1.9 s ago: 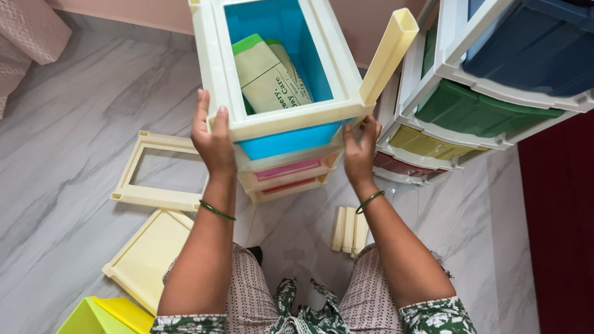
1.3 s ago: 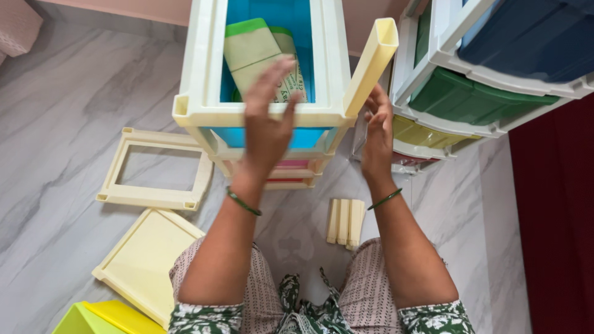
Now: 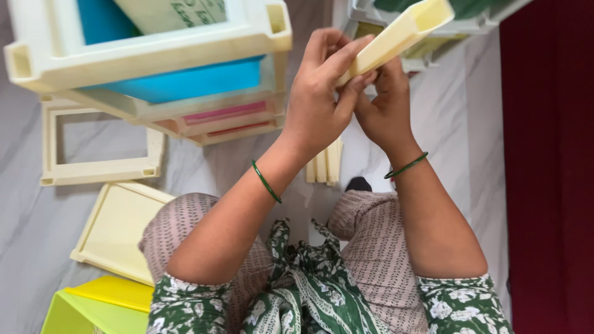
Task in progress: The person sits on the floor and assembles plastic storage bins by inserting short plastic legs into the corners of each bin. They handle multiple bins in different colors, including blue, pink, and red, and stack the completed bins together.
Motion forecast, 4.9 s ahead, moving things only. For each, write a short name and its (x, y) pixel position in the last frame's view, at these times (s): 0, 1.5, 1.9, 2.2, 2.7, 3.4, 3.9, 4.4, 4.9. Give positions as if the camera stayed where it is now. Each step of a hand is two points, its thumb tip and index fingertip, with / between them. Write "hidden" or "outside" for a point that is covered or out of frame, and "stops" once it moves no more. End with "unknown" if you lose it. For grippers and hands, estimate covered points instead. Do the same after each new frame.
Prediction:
cream rectangular plastic frame: (148, 23) (148, 23) (148, 23) (148, 23) outside outside outside outside outside
short cream plastic leg: (394, 42) (332, 142) hidden hidden hidden hidden hidden hidden hidden
left hand: (364, 74)/(363, 38) (324, 164)/(315, 151) (313, 114)/(311, 106) (280, 88)/(279, 74) (103, 68)/(34, 41) (68, 76)/(25, 27) outside outside outside
right hand: (347, 80)/(358, 50) (327, 169)/(329, 156) (318, 118)/(314, 110) (293, 89)/(288, 74) (271, 47)/outside (271, 45)/outside (280, 7)/outside outside outside

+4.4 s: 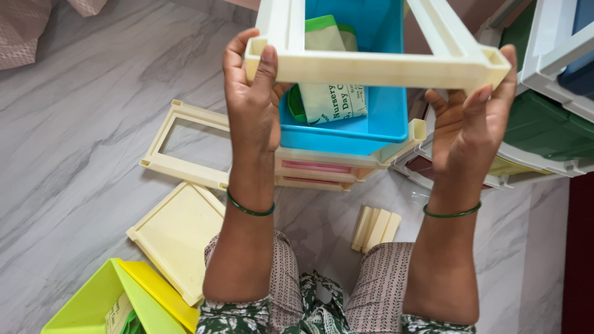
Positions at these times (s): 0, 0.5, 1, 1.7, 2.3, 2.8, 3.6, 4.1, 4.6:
cream plastic drawer tower with pink and red drawers: (329, 158) (329, 158) (329, 158) (329, 158) (329, 158) (329, 158) (329, 158) (321, 150) (330, 144)
cream rectangular plastic frame: (367, 32) (376, 22) (200, 79) (175, 154) (210, 157) (209, 155) (202, 137) stops
short cream plastic leg: hidden (260, 126) (260, 126) (260, 126) (260, 126) (260, 126) (260, 126) (266, 117) (273, 99)
short cream plastic leg: (405, 141) (405, 141) (405, 141) (405, 141) (405, 141) (405, 141) (405, 141) (405, 141) (412, 126)
left hand: (266, 50)/(256, 31) (237, 43)/(220, 13) (138, 177)/(129, 175) (187, 218)/(179, 219) (229, 201)/(221, 201) (228, 200)/(211, 203) (223, 175)/(213, 171) (284, 127)/(268, 106) (287, 114)/(281, 91)
right hand: (490, 91)/(507, 55) (523, 45)/(534, 13) (301, 87)/(315, 58) (235, 172)/(244, 147) (240, 208)/(243, 198) (238, 201)/(241, 194) (226, 187)/(223, 173) (346, 125)/(362, 106) (405, 119)/(415, 107)

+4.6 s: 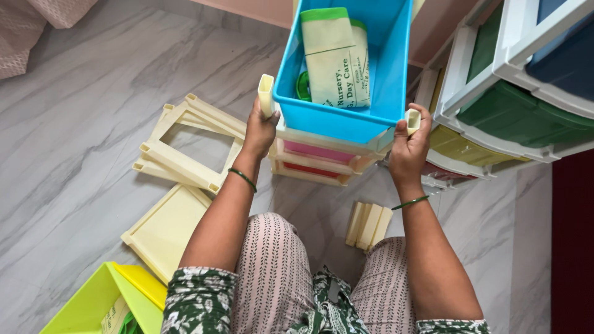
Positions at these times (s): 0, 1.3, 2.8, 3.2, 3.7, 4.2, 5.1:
cream plastic drawer tower with pink and red drawers: (325, 144) (321, 106) stops
blue plastic bin with folded bags: (343, 63) (345, 80) (48, 309) outside (96, 315) (98, 296) (89, 292)
short cream plastic leg: (266, 97) (282, 126) stops
left hand: (280, 114)/(274, 90) (329, 113)/(331, 103) outside outside outside outside/(122, 329) (153, 331)/(172, 317)
right hand: (402, 118)/(412, 106) (359, 130)/(380, 117) (128, 326)/(91, 316) outside (161, 319)/(162, 312) (168, 299)/(167, 297) (153, 308)/(127, 284)

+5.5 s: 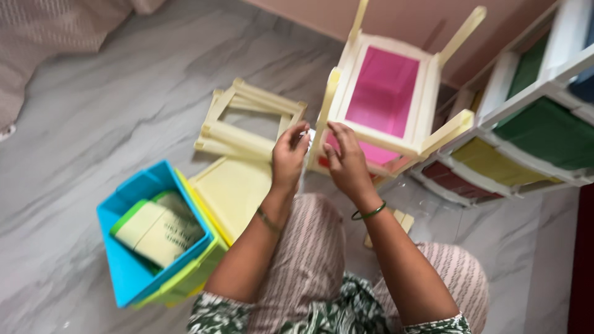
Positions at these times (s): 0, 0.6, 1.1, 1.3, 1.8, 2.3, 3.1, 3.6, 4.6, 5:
short cream plastic leg: (328, 100) (344, 88) (343, 83) (352, 82) (449, 131) (410, 207) (386, 220) hidden hidden hidden
left hand: (307, 138)/(305, 125) (344, 95)/(343, 92) (348, 91)/(343, 86) (356, 90)/(350, 83) (444, 142)/(444, 124) (406, 218)/(407, 201) (387, 250)/(392, 240) (422, 207)/(423, 201) (423, 147)/(431, 129) (423, 146)/(428, 128)
right hand: (325, 145)/(329, 120) (340, 113)/(339, 103) (339, 111)/(341, 95) (343, 111)/(349, 89) (416, 155)/(421, 143) (401, 228)/(408, 225) (385, 248)/(398, 245) (427, 197)/(435, 193) (434, 141)/(435, 131) (435, 138)/(439, 128)

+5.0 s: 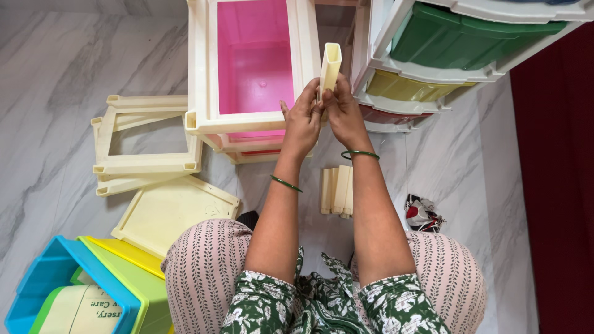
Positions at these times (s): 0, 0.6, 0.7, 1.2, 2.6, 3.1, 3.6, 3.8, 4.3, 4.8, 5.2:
cream plastic drawer tower with pink and red drawers: (255, 82) (255, 82) (255, 82) (255, 82) (256, 85) (240, 89) (234, 92) (237, 90) (241, 88) (245, 85) (253, 87)
short cream plastic leg: (329, 72) (383, 106) (391, 114) (363, 164) hidden hidden hidden hidden hidden hidden hidden
short cream plastic leg: outside outside outside outside outside outside (325, 12) (335, 14) (335, 68) (326, 97) (277, 140)
left hand: (320, 103)/(317, 80) (378, 145)/(372, 120) (382, 153)/(378, 133) (361, 184)/(356, 176) (270, 121)/(231, 137) (215, 118)/(176, 125) (245, 141)/(201, 146) (239, 143)/(194, 140) (192, 111)/(156, 102) (245, 108)/(203, 126) (221, 97)/(181, 93)
right hand: (325, 92)/(326, 75) (372, 125)/(377, 110) (375, 132)/(384, 118) (352, 174)/(364, 175) (323, 115)/(313, 110) (269, 156)/(268, 153) (319, 46)/(350, 11) (320, 46)/(335, 24) (313, 88)/(336, 75) (296, 114)/(324, 98) (258, 154)/(278, 151)

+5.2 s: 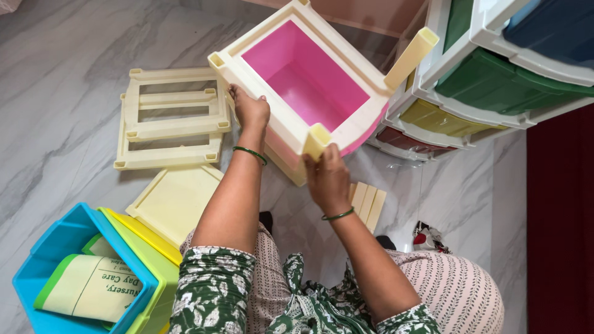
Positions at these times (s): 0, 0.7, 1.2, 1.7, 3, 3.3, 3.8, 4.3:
short cream plastic leg: (316, 146) (278, 137) (278, 137) (246, 102) (277, 74) (337, 96) (399, 165) (359, 195)
left hand: (266, 97)/(230, 86) (278, 115)/(237, 97) (250, 84)/(242, 75) (253, 115)/(255, 87) (284, 98)/(280, 77) (335, 116)/(339, 98) (397, 178)/(396, 155) (361, 208)/(356, 195)
right hand: (302, 155)/(318, 156) (380, 88)/(383, 84) (378, 122)/(397, 116) (281, 133)/(294, 108) (273, 120)/(275, 97) (317, 139)/(320, 114) (390, 191)/(391, 180) (356, 217)/(366, 203)

